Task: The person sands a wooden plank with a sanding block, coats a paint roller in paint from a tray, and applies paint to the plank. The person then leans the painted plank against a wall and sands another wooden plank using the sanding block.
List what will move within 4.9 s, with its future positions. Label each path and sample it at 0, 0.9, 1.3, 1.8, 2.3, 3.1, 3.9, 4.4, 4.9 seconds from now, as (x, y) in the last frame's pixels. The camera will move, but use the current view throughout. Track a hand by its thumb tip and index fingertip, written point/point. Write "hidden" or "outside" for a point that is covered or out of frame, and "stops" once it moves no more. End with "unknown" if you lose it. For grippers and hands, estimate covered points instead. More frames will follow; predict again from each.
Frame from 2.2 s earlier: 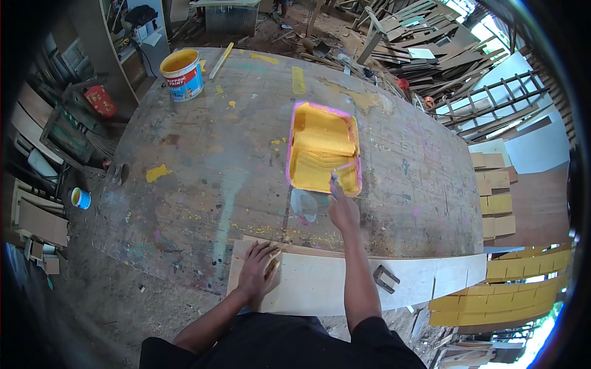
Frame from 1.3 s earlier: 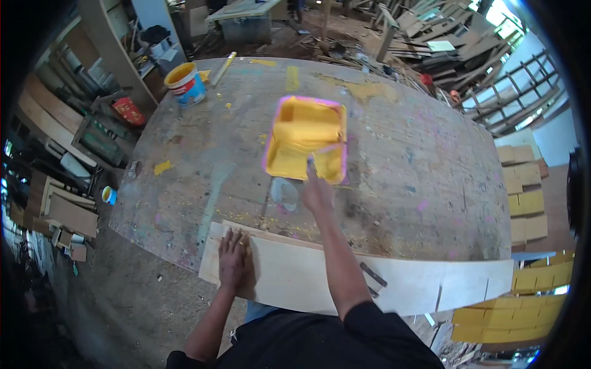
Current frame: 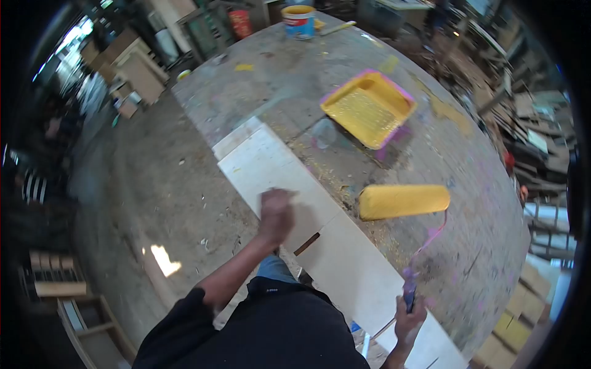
paint roller with yellow sleeve: (406, 201) (229, 152) (243, 171) (344, 278) (377, 303) (235, 149) (329, 273) (424, 349) (391, 325)
left hand: (287, 211)/(292, 200) (285, 273)/(294, 256) (293, 281)/(298, 266) (314, 301)/(318, 290) (319, 305)/(323, 290) (271, 320)/(272, 310) (290, 303)/(317, 290) (299, 310)/(319, 284) (301, 315)/(318, 292)
right hand: (399, 299)/(406, 296) (278, 199)/(282, 187) (299, 221)/(305, 211) (389, 325)/(393, 313) (412, 352)/(418, 338) (282, 183)/(285, 173) (379, 310)/(383, 297) outside/(452, 366) (423, 348)/(427, 337)

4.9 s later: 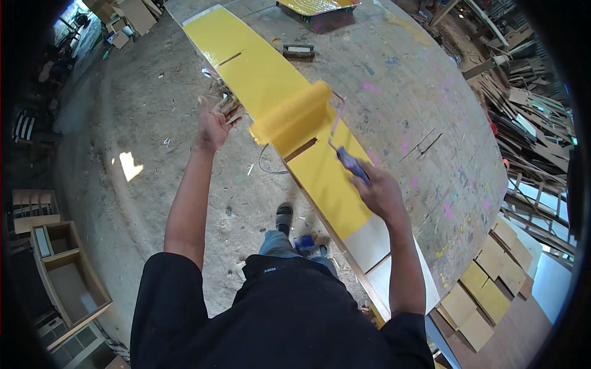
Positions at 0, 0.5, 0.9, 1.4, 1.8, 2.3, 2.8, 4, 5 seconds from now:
paint roller with yellow sleeve: (294, 113) (365, 214) (406, 285) (412, 290) (431, 331) (427, 319) (406, 283) (325, 152) (210, 30)
long slotted wooden plank: (309, 148) (309, 148) (326, 173) (317, 168) (315, 169) (312, 170) (294, 119) stops
left hand: (201, 97)/(230, 100) (268, 182)/(281, 173) (297, 185)/(284, 169) (296, 166)/(287, 158) (304, 166)/(285, 160) (302, 171)/(288, 155) (284, 180)/(290, 170) (250, 162)/(289, 172) (180, 63)/(201, 58)
right hand: (354, 181)/(359, 166) (409, 284)/(414, 267) (431, 331)/(437, 318) (433, 330)/(438, 319) (445, 363)/(451, 356) (446, 352)/(451, 346) (437, 328)/(442, 318) (380, 228)/(387, 210) (225, 40)/(238, 36)

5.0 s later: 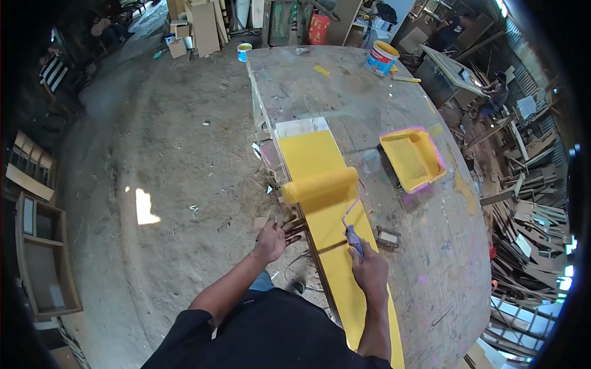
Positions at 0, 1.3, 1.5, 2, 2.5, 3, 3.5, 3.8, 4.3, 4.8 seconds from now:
paint roller with yellow sleeve: (321, 185) (413, 166) (414, 154) (409, 162) (409, 162) (409, 162) (409, 159) (420, 160) (375, 224) (326, 195)
long slotted wooden plank: (349, 277) (349, 277) (349, 277) (352, 304) (344, 293) (332, 257) (333, 242) stops
left hand: (273, 213)/(299, 217) (280, 178)/(294, 191) (280, 175)/(292, 189) (290, 175)/(296, 186) (280, 159)/(282, 174) (259, 135)/(267, 147) (271, 186)/(282, 199) (275, 184)/(284, 197) (266, 163)/(285, 180) (257, 167)/(285, 179)
right hand: (354, 253)/(363, 245) (394, 219)/(400, 222) (390, 184)/(395, 189) (383, 239)/(390, 233) (398, 310)/(393, 316) (392, 236)/(394, 239) (382, 171)/(379, 179) (390, 183)/(386, 190) (374, 297)/(381, 292) (349, 259)/(357, 251)

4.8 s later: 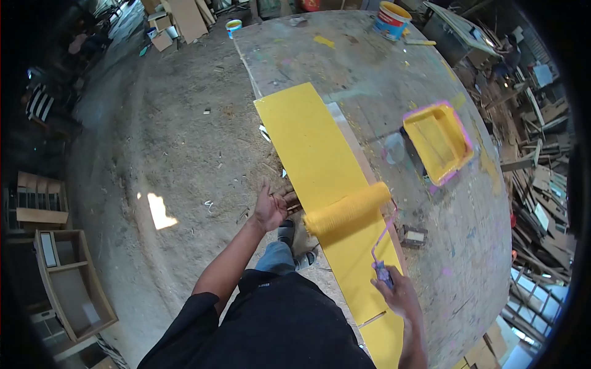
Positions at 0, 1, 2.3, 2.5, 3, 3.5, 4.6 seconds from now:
paint roller with yellow sleeve: (348, 209) (328, 182) (367, 263) (383, 306) (362, 260) (396, 349) outside
left hand: (265, 177)/(299, 186) (274, 221)/(303, 223) (300, 272)/(323, 270) (307, 286)/(331, 284) (327, 303)/(348, 304) (330, 332)/(352, 322) (353, 359)/(366, 347)
right hand: (374, 283)/(382, 271) (361, 251)/(369, 240) (387, 318)/(395, 305) (397, 352)/(404, 340) (385, 309)/(393, 296) outside outside

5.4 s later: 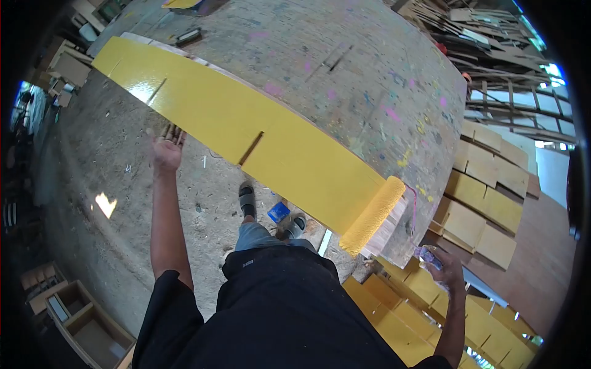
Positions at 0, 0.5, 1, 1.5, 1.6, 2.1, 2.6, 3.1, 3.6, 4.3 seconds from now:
paint roller with yellow sleeve: (374, 216) (246, 130) (350, 192) (399, 216) (406, 207) (347, 161) (318, 136) (311, 142) (322, 145) (276, 110)
long slotted wooden plank: (226, 120) (226, 120) (226, 120) (226, 115) (229, 120) (233, 116) (232, 114) (237, 128) (207, 108) (233, 132)
left hand: (148, 128)/(171, 124) (149, 129)/(174, 123) (150, 128)/(172, 122) (150, 120)/(167, 115) (150, 122)/(166, 116) (133, 108)/(150, 109) (140, 112)/(153, 108) (142, 129)/(154, 113) (109, 93)/(115, 90) (102, 84)/(108, 83)
right hand: (424, 269)/(427, 249) (321, 173)/(325, 152) (413, 240)/(414, 220) (376, 292)/(386, 277) (345, 275)/(359, 260) (235, 167)/(237, 168) (232, 162)/(246, 165) (235, 170)/(252, 175) (242, 173)/(259, 176) (229, 161)/(239, 162)

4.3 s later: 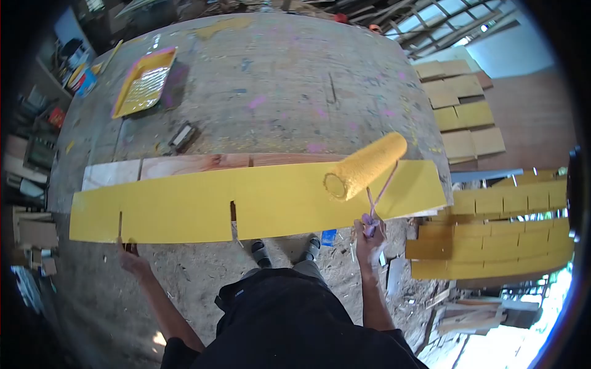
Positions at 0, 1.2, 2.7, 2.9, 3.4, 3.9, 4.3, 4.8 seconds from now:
paint roller with yellow sleeve: (367, 167) (415, 115) outside outside outside outside outside outside
long slotted wooden plank: (263, 201) (250, 173) (440, 353) (451, 349) outside outside outside outside
left hand: (117, 241)/(121, 235) (92, 198)/(93, 188) (542, 294)/(551, 289) (541, 273)/(548, 270) (524, 347)/(529, 338) unknown
right hand: (359, 223)/(367, 218) (371, 178)/(383, 171) (430, 367)/(430, 367) outside outside outside outside outside

